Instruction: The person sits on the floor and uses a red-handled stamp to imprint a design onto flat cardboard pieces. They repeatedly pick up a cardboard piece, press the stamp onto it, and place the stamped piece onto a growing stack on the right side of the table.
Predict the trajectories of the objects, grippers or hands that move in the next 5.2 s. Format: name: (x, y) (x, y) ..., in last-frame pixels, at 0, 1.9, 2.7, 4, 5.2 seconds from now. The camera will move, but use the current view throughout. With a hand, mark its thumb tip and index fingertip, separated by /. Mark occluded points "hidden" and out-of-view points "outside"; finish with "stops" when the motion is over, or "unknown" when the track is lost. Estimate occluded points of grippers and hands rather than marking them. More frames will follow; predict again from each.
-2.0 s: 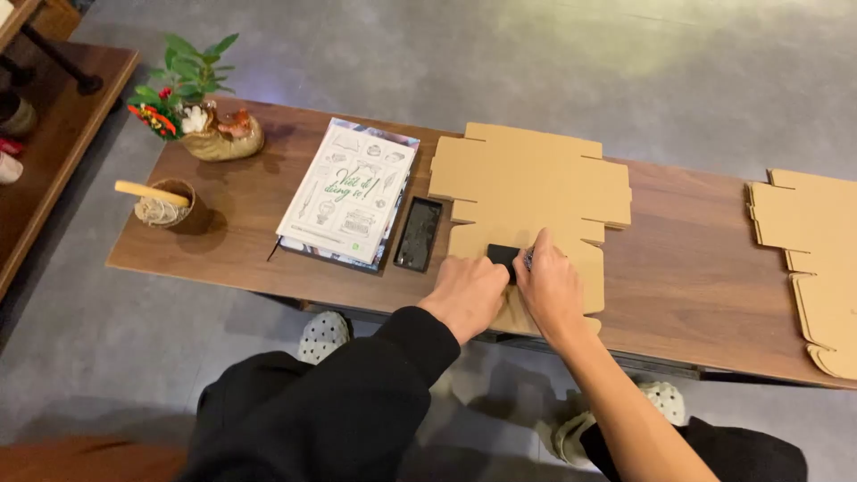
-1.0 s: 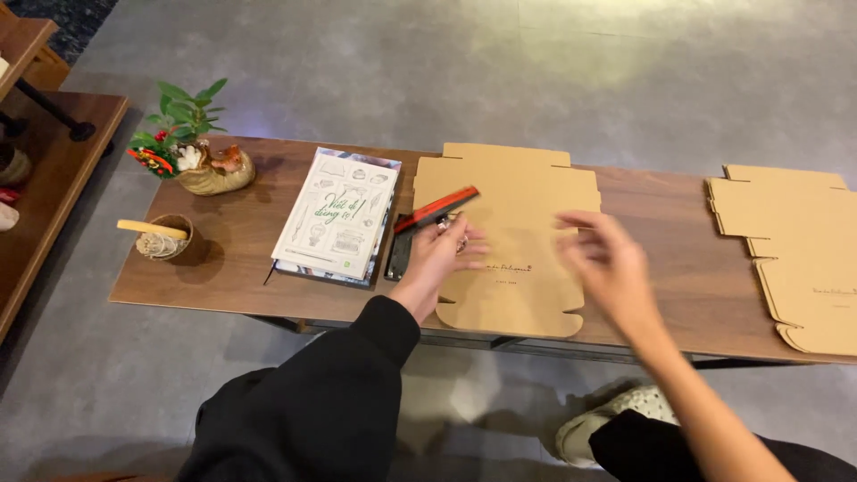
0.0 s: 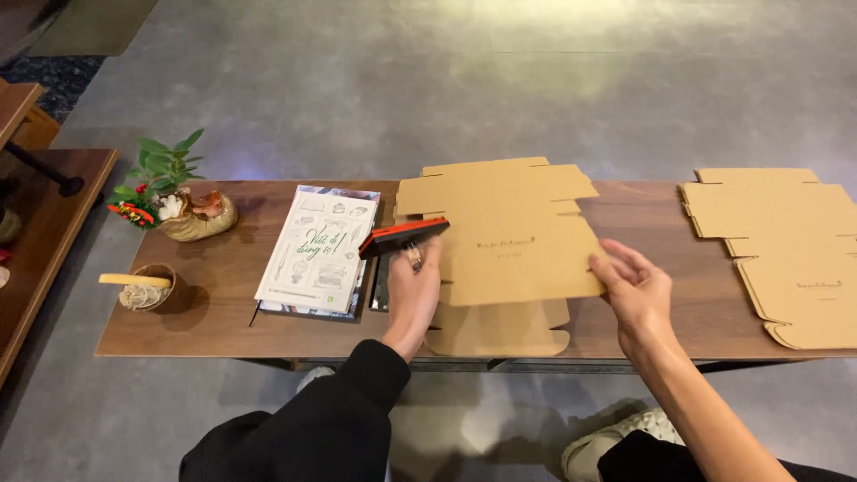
red and black stamp with clear knob: (406, 240) (434, 257) (561, 278) (566, 247) (601, 240)
flat cardboard box blank: (506, 221) (774, 252) (765, 250) (779, 246) (779, 246)
left hand: (443, 243)/(438, 264) (465, 284)/(460, 291) (596, 304)/(581, 309) (588, 263)/(592, 272) (473, 365)/(461, 326)
right hand: (590, 259)/(606, 244) outside/(847, 340) (836, 324)/(848, 367) (785, 245)/(777, 253) (608, 240)/(620, 273)

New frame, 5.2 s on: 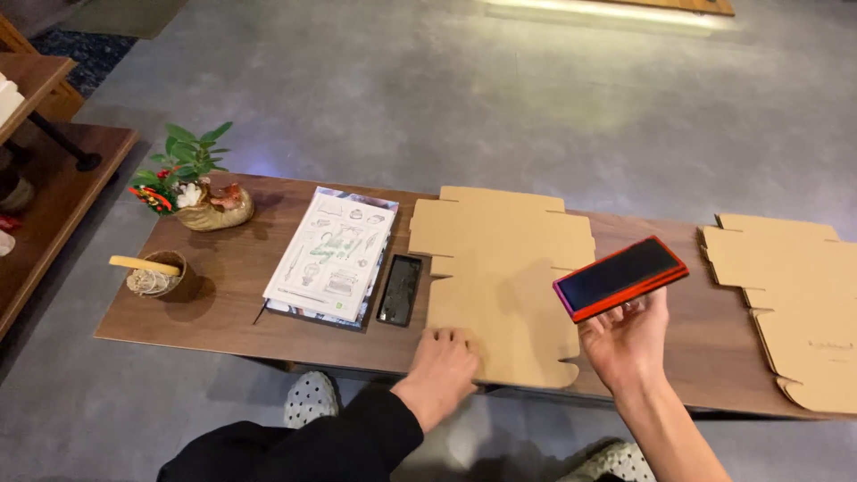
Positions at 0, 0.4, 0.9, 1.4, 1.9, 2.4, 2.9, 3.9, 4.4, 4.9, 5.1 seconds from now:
red and black stamp with clear knob: (620, 280) (634, 304) (559, 286) (511, 317) (507, 324) stops
left hand: (474, 390)/(465, 349) (431, 388)/(455, 349) (437, 378)/(457, 366) (438, 374)/(457, 361) stops
right hand: (627, 281)/(637, 316) (620, 280)/(628, 302) (569, 283)/(582, 305) (513, 315)/(518, 323) (503, 324)/(510, 332) stops

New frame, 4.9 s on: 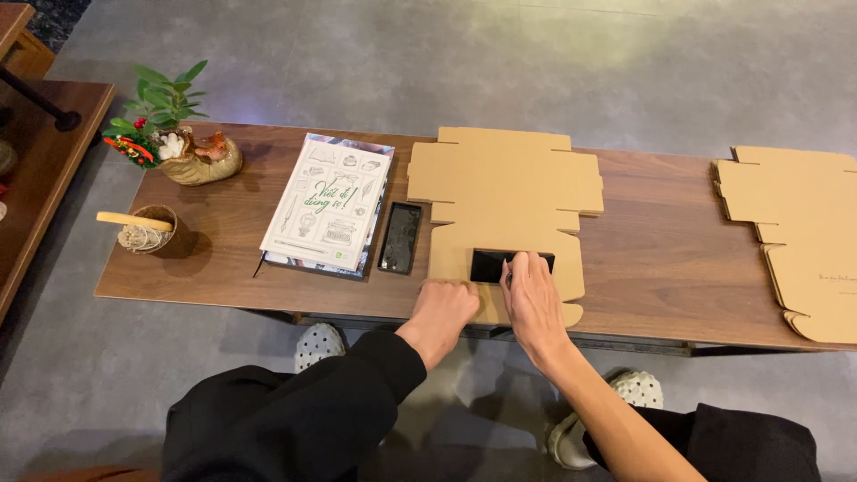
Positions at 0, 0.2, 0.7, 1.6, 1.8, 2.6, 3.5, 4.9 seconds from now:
red and black stamp with clear knob: (512, 266) (510, 267) (509, 267) (508, 264) (507, 262) (500, 261) (485, 190) (433, 227)
left hand: (441, 318)/(461, 299) (441, 318)/(461, 300) (439, 319)/(459, 302) (433, 304)/(481, 245) (435, 307)/(479, 253) (451, 299)/(465, 277) (510, 187)/(519, 210) (467, 245)/(459, 266)
right hand: (507, 269)/(513, 279) (507, 270)/(513, 279) (506, 269)/(513, 279) (505, 268)/(512, 276) (505, 263)/(512, 271) (508, 258)/(517, 257) (487, 265)/(488, 217) (567, 281)/(573, 274)

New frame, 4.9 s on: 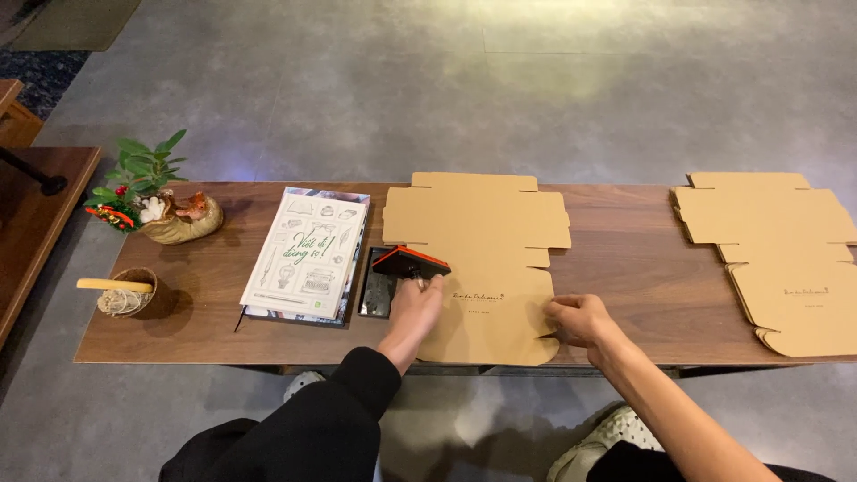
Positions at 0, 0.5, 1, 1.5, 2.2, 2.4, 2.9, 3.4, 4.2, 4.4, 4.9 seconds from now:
red and black stamp with clear knob: (411, 266) (407, 268) (388, 254) (372, 219) (449, 208) (440, 213) (443, 241) (453, 241) (474, 236) (490, 233) (485, 240)
flat cardboard box blank: (479, 260) (481, 259) (490, 247) (510, 183) (778, 129) outside (790, 257) (773, 255) (777, 254) (768, 253) (768, 253)
left hand: (444, 282)/(439, 302) (437, 285)/(434, 301) (432, 282)/(419, 277) (437, 237)/(408, 229) (494, 224)/(481, 229) (468, 216)/(477, 241) (457, 253)/(465, 270) (465, 248)/(476, 273) (491, 250)/(502, 270) (510, 249)/(518, 264) (508, 253)/(520, 256)
right hand: (545, 310)/(552, 303) (550, 307)/(560, 303) (560, 287)/(573, 283) (600, 240)/(593, 236) (822, 252)/(827, 247) outside outside outside/(849, 337) (845, 323)/(846, 356) (814, 324)/(832, 362) (525, 299)/(545, 256)

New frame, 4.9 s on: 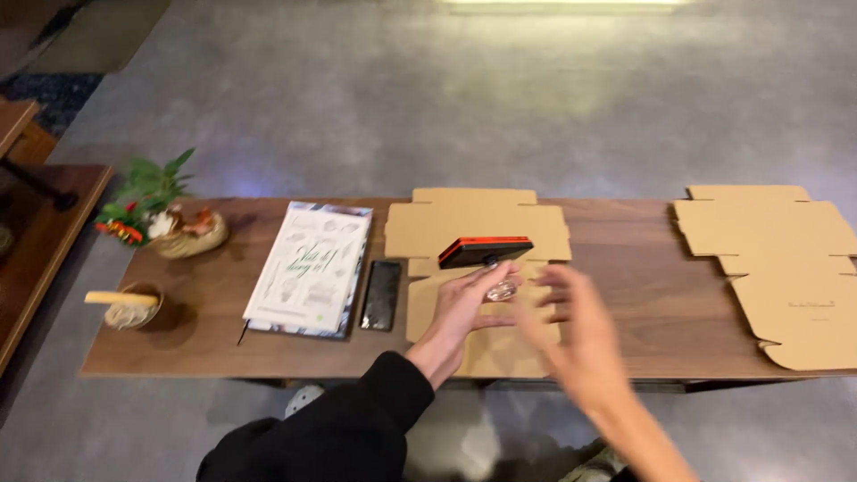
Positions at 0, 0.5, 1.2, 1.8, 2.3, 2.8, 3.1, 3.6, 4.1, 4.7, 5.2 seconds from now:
red and black stamp with clear knob: (486, 254) (455, 257) (587, 250) (550, 251) (497, 305) (492, 311) (491, 313) stops
left hand: (509, 267)/(520, 271) (474, 256)/(489, 280) (431, 391)/(415, 373) (426, 371)/(432, 365) (429, 372)/(437, 365) stops
right hand: (526, 313)/(545, 271) (465, 293)/(480, 270) (595, 249)/(597, 277) (562, 256)/(559, 263) (497, 301)/(504, 306) (486, 310)/(494, 316) stops

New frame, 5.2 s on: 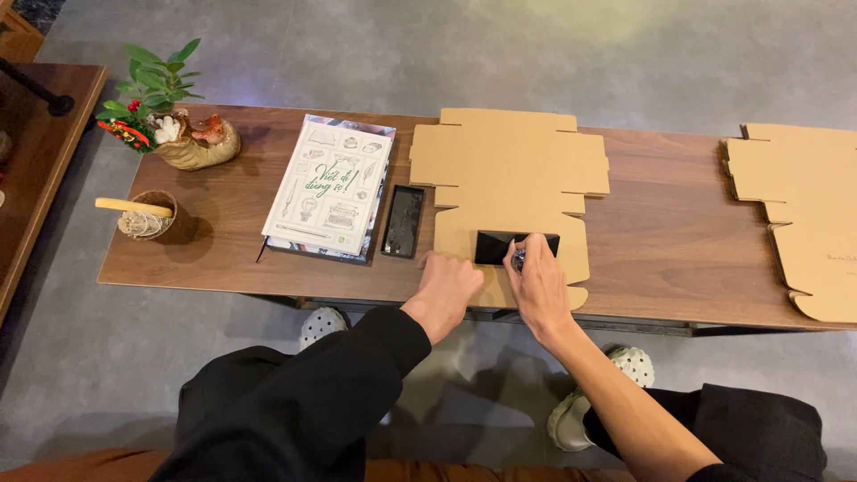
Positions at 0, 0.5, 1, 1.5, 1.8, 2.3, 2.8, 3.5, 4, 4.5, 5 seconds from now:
red and black stamp with clear knob: (517, 250) (517, 251) (516, 252) (517, 251) (517, 252) (516, 251) (515, 252) (512, 247) (508, 243) (508, 244) (526, 183)
left hand: (450, 299)/(458, 292) (450, 298)/(457, 292) (450, 300)/(456, 292) (450, 300)/(457, 292) (449, 300)/(457, 292) (449, 300)/(457, 293) (450, 298)/(456, 294) (447, 296)/(453, 291) (504, 297)/(495, 242) (510, 296)/(495, 240) (542, 180)/(546, 227)
right hand: (512, 247)/(520, 254) (512, 248)/(520, 254) (513, 249)/(520, 255) (512, 249)/(520, 254) (511, 248)/(520, 254) (512, 249)/(520, 256) (511, 248)/(519, 255) (509, 243)/(519, 246) (502, 244)/(520, 240) (506, 242)/(521, 236) (520, 204)/(536, 193)

